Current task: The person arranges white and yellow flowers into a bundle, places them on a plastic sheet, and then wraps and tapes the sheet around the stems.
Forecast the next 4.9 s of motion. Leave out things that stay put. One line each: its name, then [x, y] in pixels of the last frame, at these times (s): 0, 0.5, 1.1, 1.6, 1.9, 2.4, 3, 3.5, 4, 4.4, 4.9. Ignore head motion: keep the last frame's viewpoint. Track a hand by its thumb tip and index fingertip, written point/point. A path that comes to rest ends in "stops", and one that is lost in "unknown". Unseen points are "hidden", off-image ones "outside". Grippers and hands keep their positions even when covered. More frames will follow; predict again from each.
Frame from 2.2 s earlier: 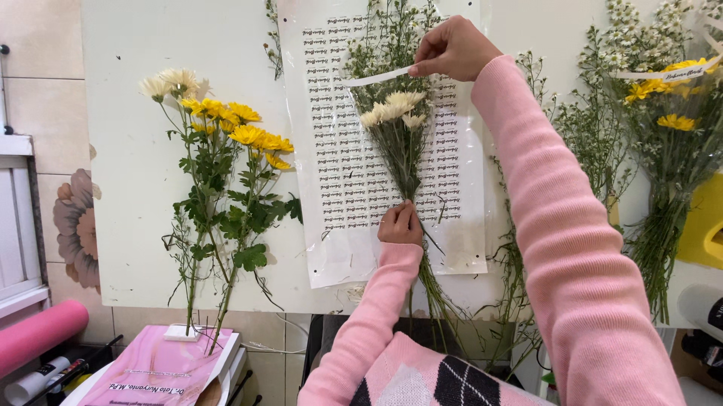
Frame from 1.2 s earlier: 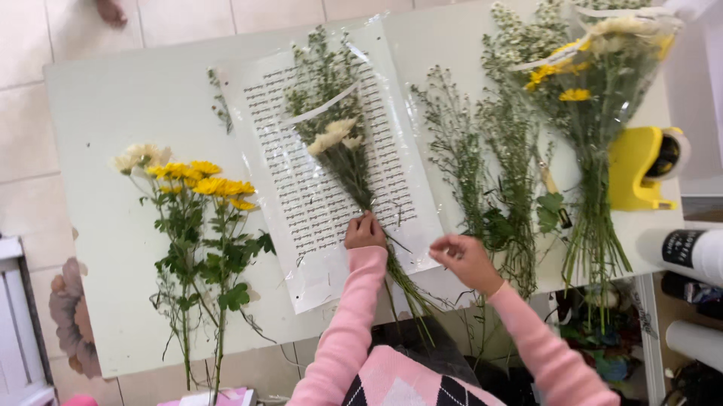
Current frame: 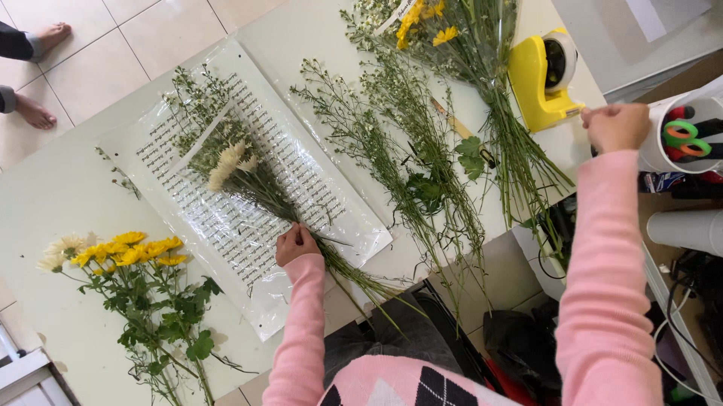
piece of clear tape: [580, 109] [558, 140] [294, 240] [306, 231] [296, 223] [288, 226] [289, 225] [290, 225] [285, 225] [291, 223] [295, 223]
right hand: [583, 109]/[588, 111] [563, 140]/[568, 136] [303, 253]/[292, 231] [311, 233]/[309, 230] [301, 222]/[297, 220] [294, 233]/[285, 220] [293, 227]/[285, 207] [292, 228]/[286, 202] [290, 225]/[285, 202] [296, 222]/[295, 203] [301, 223]/[300, 202]

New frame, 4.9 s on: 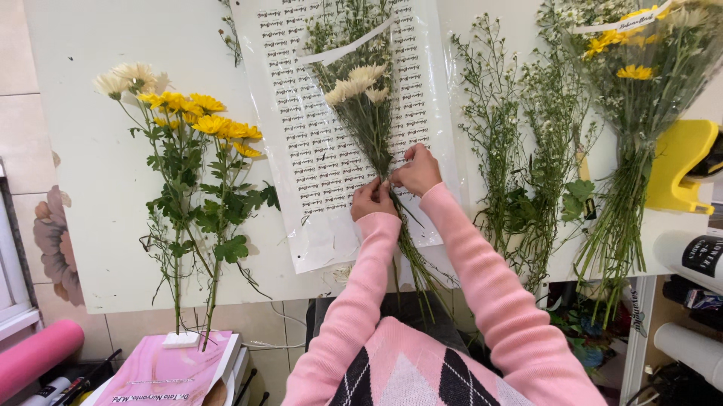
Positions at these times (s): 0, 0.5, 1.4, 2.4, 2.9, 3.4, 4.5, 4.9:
piece of clear tape: hidden hidden hidden hidden hidden hidden [623, 207] [417, 173]
right hand: [395, 180]/[403, 159] [394, 178]/[406, 156] [392, 177]/[402, 155] [391, 176]/[385, 176] [395, 171]/[393, 185] [716, 203]/outside [618, 213]/[627, 205] [415, 187]/[415, 185]

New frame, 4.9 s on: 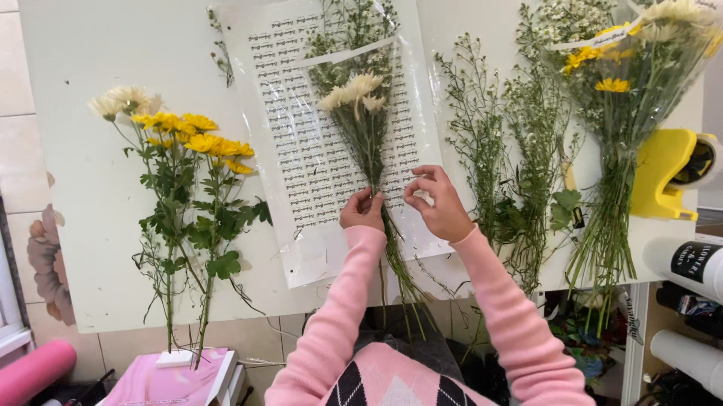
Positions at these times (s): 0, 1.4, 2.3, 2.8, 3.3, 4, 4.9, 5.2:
piece of clear tape: [409, 185] hidden [385, 188] [387, 186] [385, 184] [384, 182] hidden hidden
right hand: [408, 198]/[407, 197] [369, 190]/[364, 168] [391, 186]/[399, 163] [392, 188]/[405, 170] [389, 187]/[402, 173] [393, 195]/[392, 167] [691, 208]/outside [674, 229]/[704, 230]

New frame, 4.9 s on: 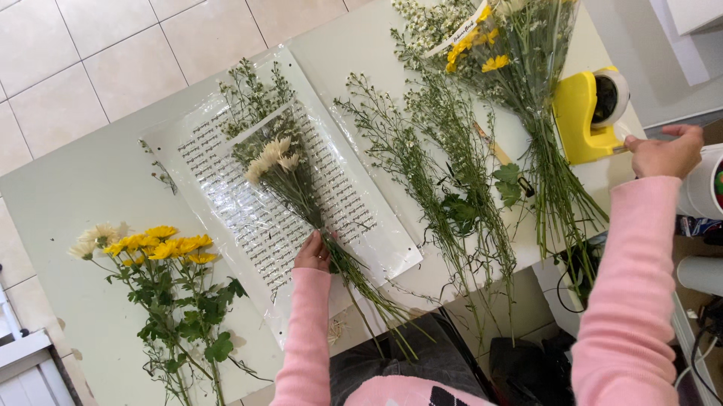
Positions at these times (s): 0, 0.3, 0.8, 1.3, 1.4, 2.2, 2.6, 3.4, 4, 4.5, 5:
piece of clear tape: hidden [630, 151] [407, 226] [337, 258] [338, 264] [318, 230] [323, 228] [323, 230] [323, 229] [325, 227] hidden
left hand: [318, 234]/[318, 230] [323, 236]/[317, 231] [325, 241]/[305, 236] [347, 261]/[336, 252] [340, 258]/[330, 252] [314, 229]/[302, 233] [316, 229]/[308, 236] [314, 228]/[306, 238] [322, 228]/[318, 234] [319, 224]/[316, 222] [338, 213]/[324, 213]
right hand: [624, 135]/[666, 132] [621, 160]/[646, 151] [410, 228]/[406, 227] [340, 267]/[328, 254] [340, 275]/[325, 238] [323, 232]/[322, 207] [322, 228]/[323, 204] [319, 239]/[324, 230] [318, 239]/[321, 230] [321, 238]/[327, 227] [326, 229]/[333, 217]

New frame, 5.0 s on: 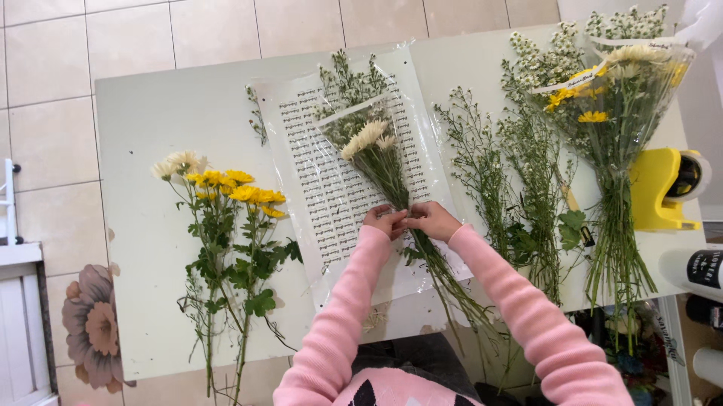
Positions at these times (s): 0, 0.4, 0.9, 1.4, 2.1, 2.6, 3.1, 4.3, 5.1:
white flower bouquet in clear sleeve: [384, 175] [392, 200] [395, 245] [397, 246] [400, 243] [400, 249] [410, 252] [421, 218] [423, 222]
left hand: [407, 212]/[388, 209] [365, 202]/[343, 194] [380, 205]/[374, 177] [384, 203]/[379, 199] [380, 196]/[376, 194] [381, 202]/[380, 202] [386, 201]/[385, 202] [399, 172]/[382, 142] [339, 282]/[344, 273]
right hand: [397, 223]/[402, 215] [403, 248]/[406, 254] [409, 293]/[420, 287] [390, 189]/[385, 172] [404, 190]/[410, 184] [411, 300]/[420, 293] [428, 301]/[436, 291] [437, 258]/[447, 242] [349, 330]/[348, 309]

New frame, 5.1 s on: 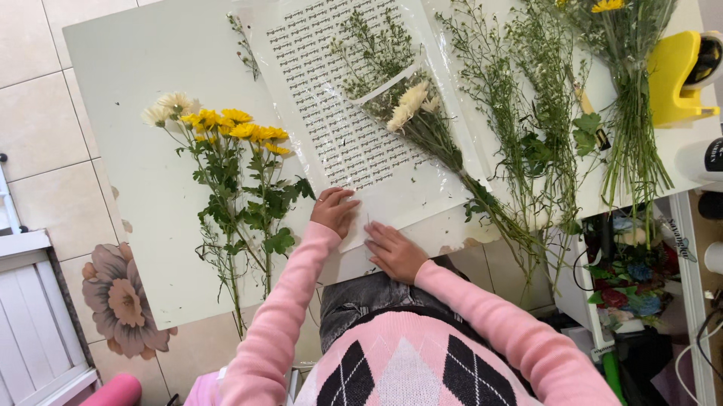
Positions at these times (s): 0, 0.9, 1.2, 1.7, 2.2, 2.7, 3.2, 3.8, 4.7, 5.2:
label sheet in clear plastic bag: [361, 109] [356, 105] [355, 101] [354, 100] [353, 98] [353, 96] [352, 97] [354, 101] [353, 94] [353, 94]
small white label sticker: hidden hidden hidden hidden hidden hidden hidden hidden [396, 203] [412, 139]
left hand: [355, 211]/[359, 202] [356, 206]/[353, 208] [353, 206]/[350, 208] [350, 204]/[346, 206] [348, 201]/[345, 204] [348, 199]/[345, 203] [348, 200]/[346, 203] [349, 200]/[346, 203] [400, 214]/[393, 179] [392, 137]/[380, 131]
right hand: [371, 253]/[368, 233] [382, 191]/[393, 180] [378, 187]/[391, 180] [381, 187]/[393, 181] [382, 188]/[396, 179] [378, 191]/[392, 178] [382, 185]/[391, 177] [391, 180]/[393, 182] [399, 205]/[398, 191] [420, 145]/[426, 143]

